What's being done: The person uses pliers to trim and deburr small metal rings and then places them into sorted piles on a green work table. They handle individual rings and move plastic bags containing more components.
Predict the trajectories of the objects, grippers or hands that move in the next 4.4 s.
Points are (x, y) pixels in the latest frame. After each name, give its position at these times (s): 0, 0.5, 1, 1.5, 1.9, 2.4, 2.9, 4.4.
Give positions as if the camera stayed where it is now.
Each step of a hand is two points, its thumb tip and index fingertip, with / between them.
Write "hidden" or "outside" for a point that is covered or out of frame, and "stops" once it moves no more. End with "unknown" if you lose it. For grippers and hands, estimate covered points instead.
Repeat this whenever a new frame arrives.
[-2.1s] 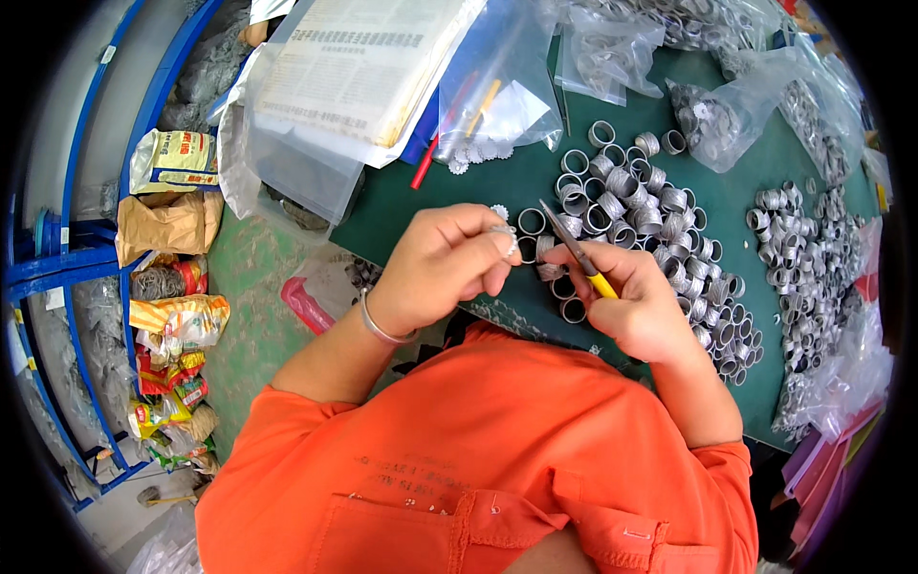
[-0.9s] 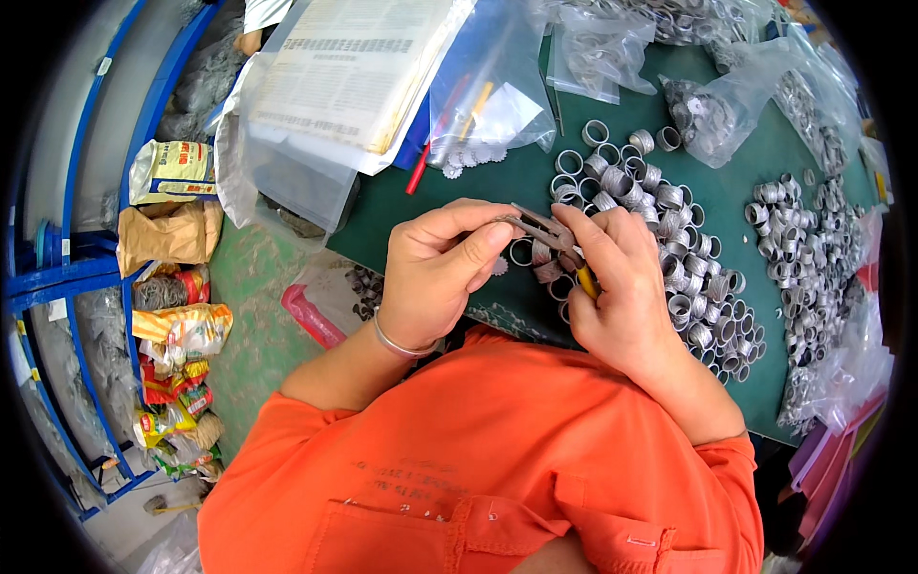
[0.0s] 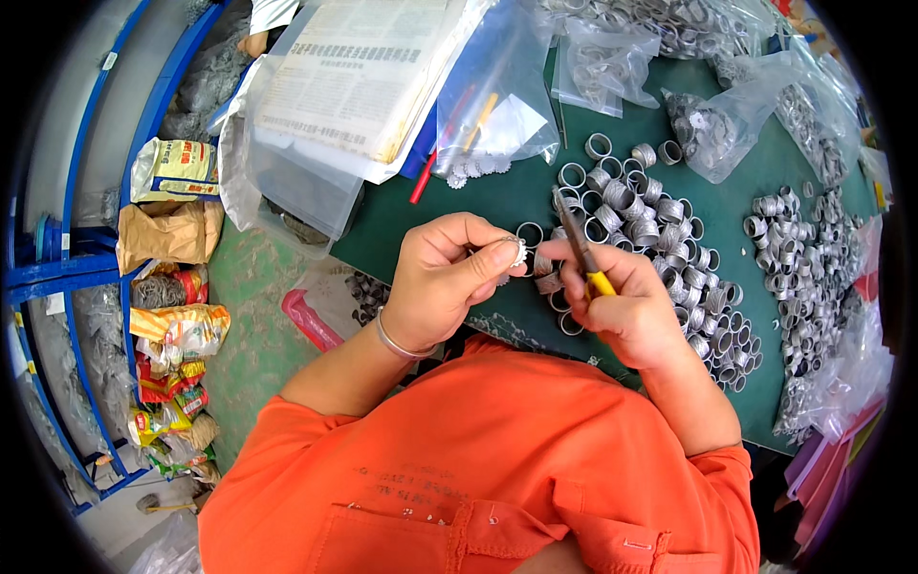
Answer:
yellow-handled pliers: (584, 254) (599, 264) (576, 273) (566, 279) (565, 288) (563, 291) (556, 289) (596, 241)
small toothed metal disc: hidden (497, 256) (496, 231) (508, 242) (508, 259) (508, 267) (506, 271) (512, 237)
left hand: (505, 245)/(512, 250) (486, 248)/(479, 236) (489, 228)/(497, 223) (502, 247)/(507, 234) (508, 265)/(512, 255) (508, 268)/(509, 261) (508, 270)/(507, 267) (508, 241)/(508, 238)
right hand: (583, 319)/(539, 263) (606, 313)/(574, 244) (590, 311)/(562, 252) (587, 317)/(553, 254) (588, 319)/(547, 262) (587, 317)/(548, 263) (583, 306)/(552, 253) (602, 282)/(570, 214)

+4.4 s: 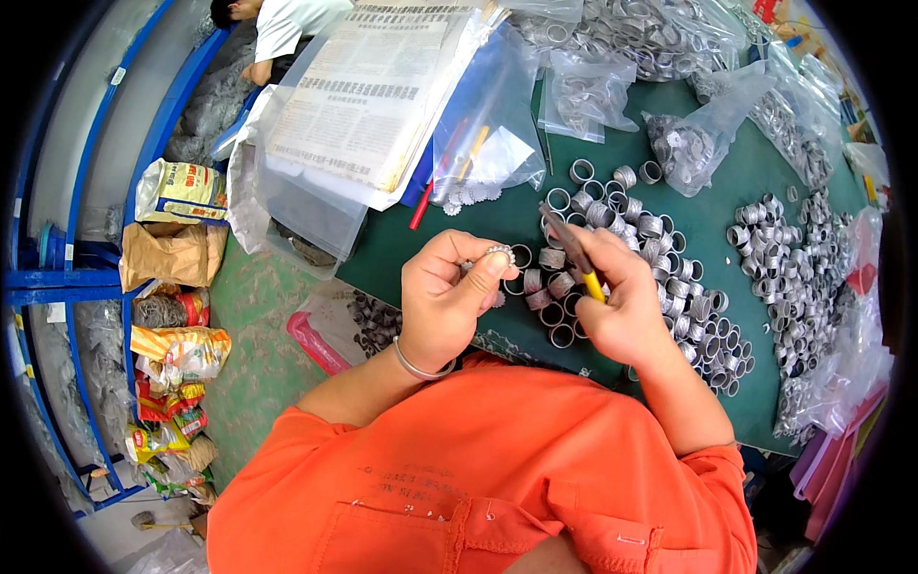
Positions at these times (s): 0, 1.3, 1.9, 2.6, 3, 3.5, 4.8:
yellow-handled pliers: (578, 257) (803, 147) (766, 191) (588, 289) (563, 303) (554, 318) (594, 294)
small toothed metal disc: (496, 298) (496, 298) (491, 289) (486, 279) (494, 280) (504, 298) hidden
left hand: (497, 259)/(497, 257) (472, 261)/(468, 263) (500, 309)/(488, 282) (483, 279)/(479, 267) (500, 287)/(501, 277) (503, 307)/(501, 298) (459, 230)/(450, 213)
right hand: (586, 295)/(554, 233) (798, 128)/(797, 125) (761, 175)/(765, 167) (580, 333)/(558, 284) (580, 335)/(542, 282) (581, 343)/(534, 296) (605, 322)/(577, 269)

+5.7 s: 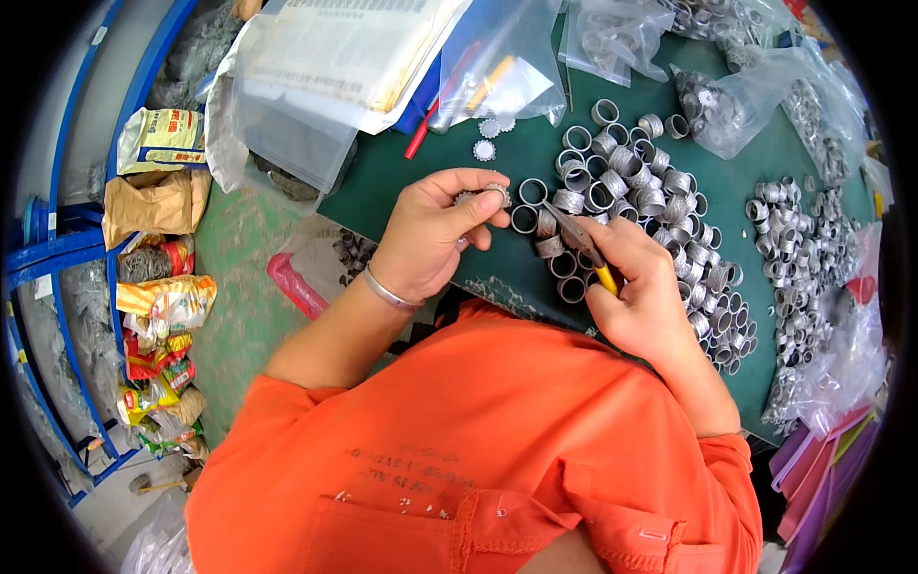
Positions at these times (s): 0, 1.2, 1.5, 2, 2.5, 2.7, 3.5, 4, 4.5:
yellow-handled pliers: (591, 254) (573, 269) (570, 259) (579, 258) (573, 259) (570, 260) (618, 238) (610, 241) (596, 237)
small toothed metal disc: (496, 195) (510, 224) (505, 223) (510, 222) (513, 230) (513, 233) hidden hidden hidden
small toothed metal disc: hidden (490, 178) (490, 178) (490, 178) (490, 178) (490, 178) (490, 178) (493, 192) (510, 177)
left hand: (497, 194)/(498, 195) (514, 232)/(520, 244) (514, 232)/(518, 244) (515, 232)/(519, 242) (520, 238)/(516, 243) (521, 242)/(518, 245) (470, 193)/(475, 202) (499, 193)/(495, 173) (498, 168)/(511, 163)
right hand: (606, 282)/(571, 223) (595, 313)/(541, 267) (592, 294)/(551, 237) (599, 301)/(547, 241) (598, 300)/(554, 229) (600, 300)/(551, 232) (620, 302)/(575, 228) (610, 293)/(574, 230) (603, 275)/(575, 213)

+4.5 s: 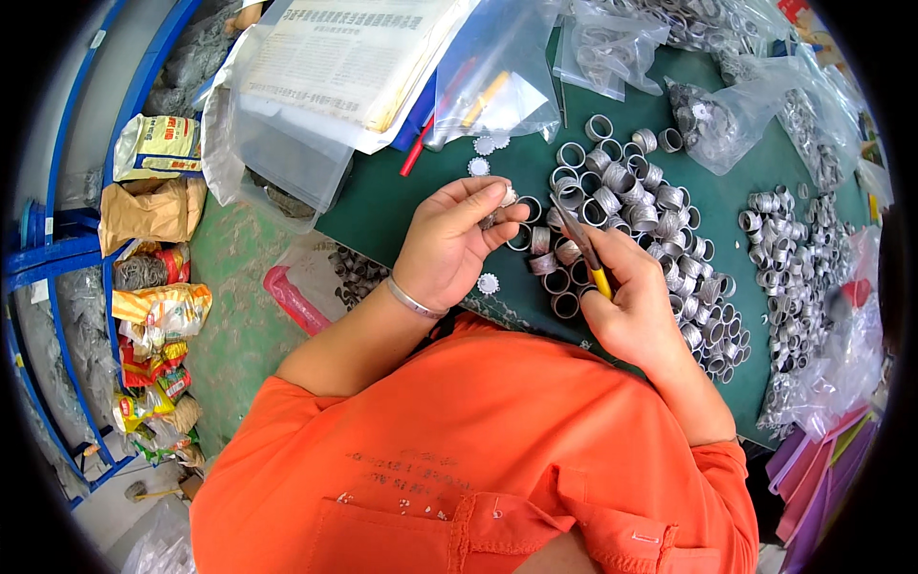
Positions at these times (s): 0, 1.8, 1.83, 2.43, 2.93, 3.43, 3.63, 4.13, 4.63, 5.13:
yellow-handled pliers: (590, 254) (574, 268) (574, 268) (573, 270) (570, 281) (628, 254) (618, 258) (590, 257) (576, 275) (616, 261)
small toothed metal disc: (505, 195) (522, 239) (522, 239) (519, 238) (521, 245) hidden hidden hidden hidden hidden
small toothed metal disc: (478, 166) (478, 166) (478, 166) (478, 166) (478, 166) (478, 166) (482, 174) (518, 216) (519, 234) hidden
left hand: (493, 186)/(506, 181) (527, 247)/(522, 247) (526, 248)/(522, 248) (521, 243)/(518, 247) (521, 251)/(519, 254) (473, 182)/(468, 176) (487, 178)/(468, 171) (519, 221)/(522, 217) (520, 241)/(527, 238) (490, 282)/(490, 267)
right hand: (596, 292)/(569, 231) (596, 303)/(555, 243) (596, 304)/(553, 245) (593, 307)/(555, 243) (590, 326)/(533, 282) (621, 313)/(587, 245) (615, 315)/(578, 249) (606, 290)/(581, 225) (593, 310)/(549, 259) (619, 303)/(585, 244)

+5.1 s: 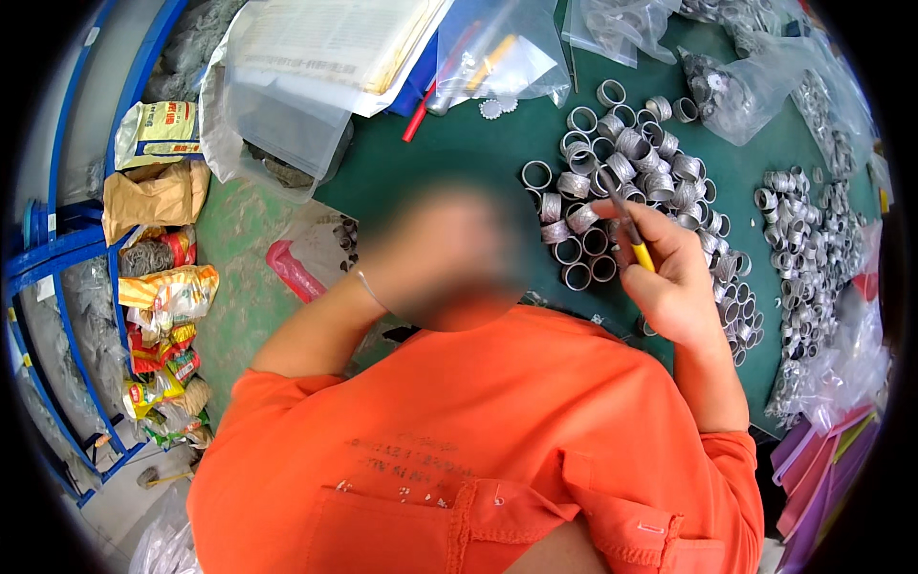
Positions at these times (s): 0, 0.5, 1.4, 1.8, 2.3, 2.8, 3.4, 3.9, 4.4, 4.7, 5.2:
yellow-handled pliers: (631, 231) (616, 234) (595, 229) (592, 229) (589, 223) (580, 217) (646, 210) (605, 215) (603, 224) (601, 224) (593, 222)
small toothed metal disc: (491, 108) hidden hidden (549, 182) (549, 185) (544, 182) hidden hidden hidden hidden hidden
small toothed metal disc: (506, 102) (506, 102) (506, 102) (506, 102) (506, 102) (506, 102) (505, 113) (549, 163) (551, 175) (554, 184) (551, 189)
left hand: (498, 252)/(498, 235) (495, 139)/(488, 132) (534, 188)/(542, 179) (543, 191)/(557, 181) (544, 193)/(557, 189) (538, 188)/(550, 190) (503, 122)/(494, 114) (538, 152)/(549, 141) (557, 182)/(557, 176) (559, 189)/(560, 183) (551, 195)/(545, 184)
right hand: (633, 276)/(598, 212) (629, 282)/(590, 216) (617, 264)/(589, 194) (621, 262)/(592, 193) (617, 248)/(591, 182) (613, 226)/(593, 159) (655, 247)/(650, 179) (626, 245)/(611, 182) (630, 255)/(603, 190) (630, 252)/(603, 186) (627, 232)/(606, 171)

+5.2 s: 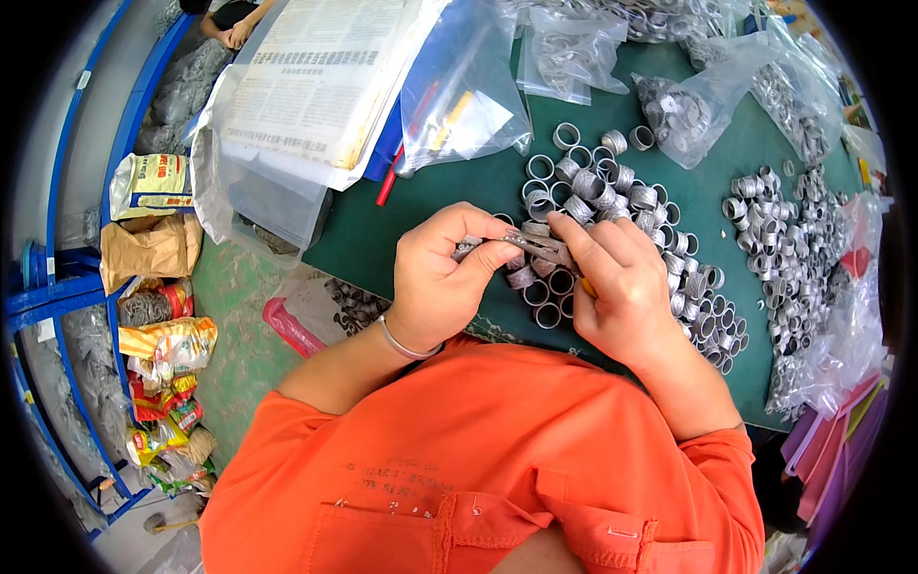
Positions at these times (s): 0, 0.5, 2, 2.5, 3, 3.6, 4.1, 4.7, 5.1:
yellow-handled pliers: (565, 258) (614, 178) hidden hidden hidden (486, 140) stops
small clear bag of toothed discs: (683, 115) (683, 115) (707, 123) (693, 117) (770, 132) (115, 209) (148, 143) (216, 44) (230, 52)
left hand: (510, 246)/(504, 237) (445, 199)/(455, 204) (717, 104)/(719, 108) (706, 105)/(631, 59) (706, 165)/outside (65, 232)/(85, 219) (112, 163)/(117, 158) (176, 64)/(195, 60) (196, 64)/(215, 66)
right hand: (587, 269)/(558, 217) (606, 217)/(585, 180) (716, 142)/(713, 135) (717, 104)/(704, 129) unknown

